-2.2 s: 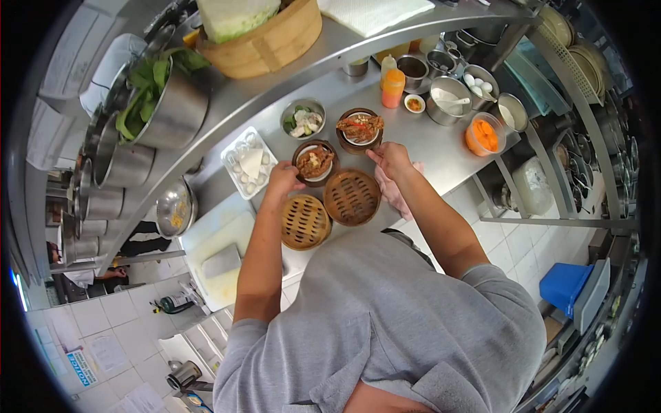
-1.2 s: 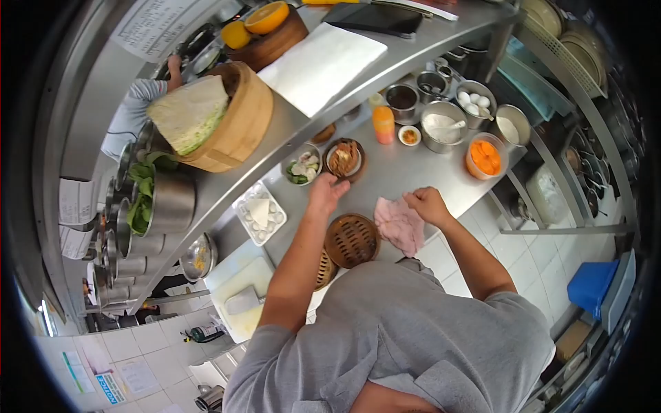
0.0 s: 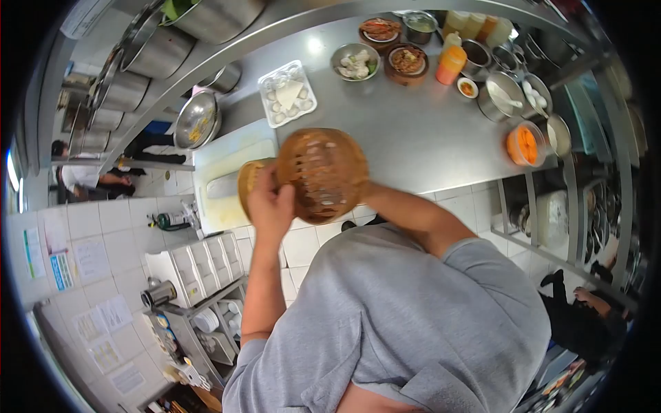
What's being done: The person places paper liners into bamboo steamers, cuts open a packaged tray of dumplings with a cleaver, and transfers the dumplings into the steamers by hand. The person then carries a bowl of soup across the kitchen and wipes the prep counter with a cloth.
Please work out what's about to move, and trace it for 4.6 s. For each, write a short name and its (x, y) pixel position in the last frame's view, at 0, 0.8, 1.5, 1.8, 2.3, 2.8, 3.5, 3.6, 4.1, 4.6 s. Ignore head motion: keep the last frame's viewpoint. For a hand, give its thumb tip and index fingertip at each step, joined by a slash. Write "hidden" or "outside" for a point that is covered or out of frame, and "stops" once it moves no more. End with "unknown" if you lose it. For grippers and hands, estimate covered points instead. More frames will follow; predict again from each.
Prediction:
light bamboo steamer: (262, 188) (310, 162) stops
dark bamboo steamer: (322, 176) (374, 153) (372, 150) (354, 155) (298, 174) stops
pink cloth: (452, 151) (483, 159) (454, 149) (408, 174) stops
white dumpling tray: (287, 93) (287, 93) (279, 95) (212, 152) (185, 210) (217, 197) (219, 195) (223, 193) stops
steel cleaver: (224, 186) (224, 186) (224, 186) (224, 186) (229, 181) (202, 171) (213, 162) (209, 165) (199, 167) (219, 156)
white perforated paper liner: (288, 94) (288, 94) (281, 94) (210, 150) (182, 212) (214, 196) (216, 195) (220, 193) (225, 192) (225, 196)
clear plastic wrapper: (287, 93) (287, 93) (279, 95) (212, 152) (185, 210) (217, 197) (219, 195) (223, 193) stops
left hand: (285, 184)/(279, 163) (339, 151)/(333, 145) (260, 106)/(261, 109) (189, 167)/(191, 175) (170, 220)/(172, 226) (206, 210)/(205, 215) (201, 195)/(194, 188) (203, 190)/(197, 185) (206, 186)/(203, 182) (215, 175)/(213, 168)
right hand: (318, 168)/(319, 146) (472, 151)/(481, 140) (449, 144)/(463, 136) (325, 138)/(334, 126) (239, 186)/(240, 175) (208, 169)/(215, 165) (220, 150)/(227, 147) (216, 157)/(222, 152) (200, 157)/(207, 155) (226, 148)/(234, 141)

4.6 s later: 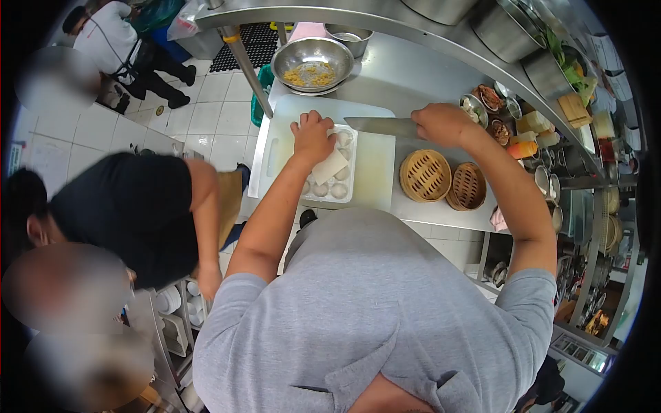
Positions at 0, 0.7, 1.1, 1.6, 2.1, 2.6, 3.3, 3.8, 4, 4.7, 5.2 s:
white dumpling tray: (327, 163) (323, 162) (322, 160) (326, 161) (326, 161) (325, 157) (320, 154) (314, 157) (308, 160) (314, 167) (308, 176)
steel cleaver: (382, 126) (353, 122) (340, 116) (374, 123) (379, 132) (375, 145) (391, 175) (360, 136) (368, 140) stops
white perforated paper liner: (329, 166) (327, 160) (326, 159) (330, 164) (330, 165) (329, 160) (324, 153) (313, 152) (309, 153) (313, 166) (309, 173)
clear plastic wrapper: (327, 163) (323, 162) (322, 160) (326, 161) (326, 161) (325, 158) (320, 150) (316, 156) (309, 158) (320, 166) (311, 170)
left hand: (329, 137)/(330, 128) (315, 136)/(296, 120) (315, 138)/(297, 122) (334, 136)/(331, 126) (341, 133)/(338, 131) (334, 126)/(332, 124) (315, 119)/(313, 119) (289, 148)/(287, 149) (293, 163)/(289, 164) (318, 137)/(316, 136) (317, 152)/(307, 144)
right hand: (425, 130)/(424, 126) (399, 125)/(397, 124) (386, 109)/(381, 110) (419, 124)/(416, 122) (409, 141)/(414, 141) (404, 158)/(410, 167) (426, 190)/(432, 195) (377, 171)/(375, 152) (343, 157)/(341, 142) (347, 159)/(347, 141) (333, 160)/(333, 156)

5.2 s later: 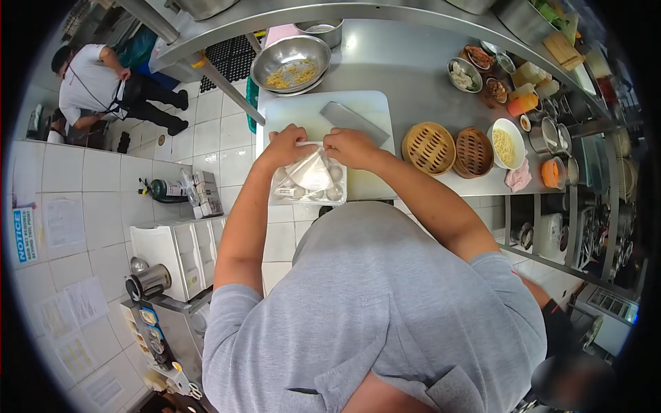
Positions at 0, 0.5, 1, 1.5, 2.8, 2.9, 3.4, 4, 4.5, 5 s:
white dumpling tray: (309, 173) (302, 142) (315, 137) (321, 158) (326, 158) (326, 158) (320, 158) stops
white bowl of noodles: (506, 144) (506, 144) (506, 144) (506, 144) (411, 59) stops
white perforated paper liner: hidden hidden hidden hidden hidden hidden (319, 148) (311, 146) (310, 142) (367, 137)
white perforated paper liner: (310, 170) (298, 139) (312, 135) (317, 157) (323, 154) (323, 154) (318, 148) (313, 145) (311, 142) (359, 139)
clear plastic wrapper: (309, 168) (344, 167) hidden hidden hidden hidden hidden hidden hidden hidden
left hand: (312, 148)/(302, 143) (284, 119)/(279, 122) (313, 107)/(307, 107) (318, 134)/(316, 130) (302, 173)/(290, 163) (302, 179)/(292, 170) (312, 164)/(308, 160) (306, 171)/(306, 161) (303, 158)/(305, 150) (368, 147)/(345, 159)
right hand: (329, 153)/(328, 150) (380, 188)/(376, 186) (364, 145)/(342, 147) (424, 139)/(419, 134) (413, 74)/(414, 71) (415, 71)/(414, 71) (362, 138)/(355, 134) (353, 166)/(351, 157) (342, 165)/(344, 144) (366, 134)/(368, 137)

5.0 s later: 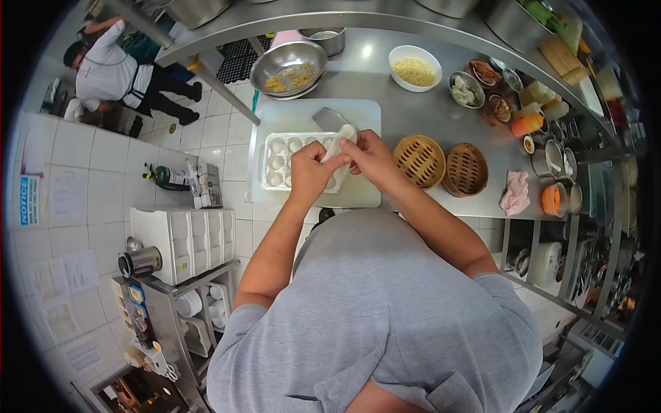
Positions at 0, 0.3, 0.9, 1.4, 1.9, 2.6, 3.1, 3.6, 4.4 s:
white perforated paper liner: (341, 145) (381, 150) (463, 163) (470, 167) (466, 164) (464, 167) (468, 167) stops
white perforated paper liner: (339, 147) (371, 151) (410, 163) (400, 158) (400, 158) (400, 158) (404, 162) (401, 159) (416, 147)
left hand: (343, 155)/(319, 165) (357, 144)/(348, 148) (403, 164)/(411, 151) (452, 205)/(468, 181) (452, 203)/(463, 185) (454, 187)/(452, 187) (436, 162)/(440, 150) (387, 162)/(388, 153) (424, 158)/(419, 161)
right hand: (342, 142)/(346, 145) (405, 143)/(408, 148) (492, 174)/(492, 181) (492, 181)/(492, 185) (469, 191)/(464, 165) (472, 183)/(473, 171) (466, 180)/(468, 176) (407, 182)/(410, 175) (427, 174)/(430, 156)

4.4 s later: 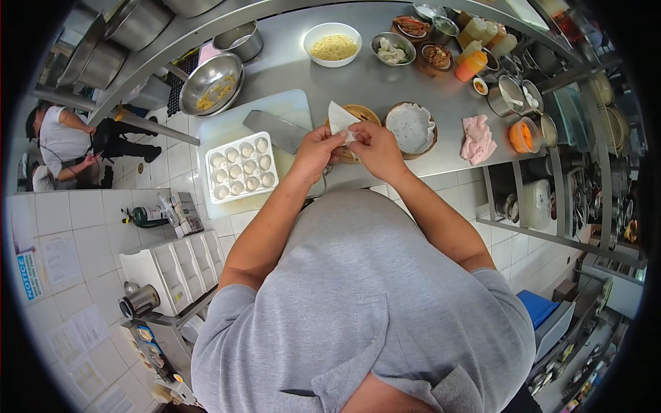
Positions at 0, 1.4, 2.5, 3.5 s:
light bamboo steamer: (354, 130) (354, 130) (350, 131) (352, 97)
dark bamboo steamer: (410, 130) (410, 130) (410, 130) (414, 94)
white perforated paper liner: (410, 128) (410, 128) (410, 128) (417, 91)
white perforated paper liner: (342, 121) (342, 124) (349, 127) (353, 94)
left hand: (345, 130)/(343, 135) (339, 167)/(344, 156) (332, 155)/(341, 148) (330, 119)/(333, 118)
right hand: (354, 145)/(353, 126) (355, 150)/(340, 132) (359, 155)/(340, 129) (425, 134)/(434, 113)

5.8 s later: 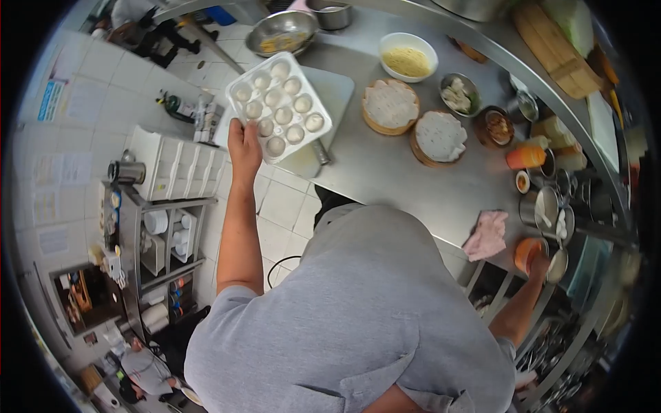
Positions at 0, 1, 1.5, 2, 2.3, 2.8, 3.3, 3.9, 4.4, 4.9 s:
white dumpling tray: (279, 106) (406, 159) (378, 178) (385, 178) (389, 180) (410, 186) (404, 191) (406, 185) stops
left hand: (252, 122)/(253, 129) (382, 152)/(375, 155) (355, 178)/(350, 185) (347, 165)/(341, 168) (390, 144)/(383, 141) (385, 155)/(383, 161) (384, 158)/(380, 166) (383, 151)/(385, 156) stops
right hand: (538, 247)/(537, 252) (434, 128)/(426, 125) (373, 140)/(365, 138) (375, 158)/(368, 153) (412, 188)/(411, 184) (405, 178)/(409, 166) (393, 178)/(395, 159) (533, 245)/(534, 250) (538, 236)/(533, 237) (396, 163)/(395, 168)

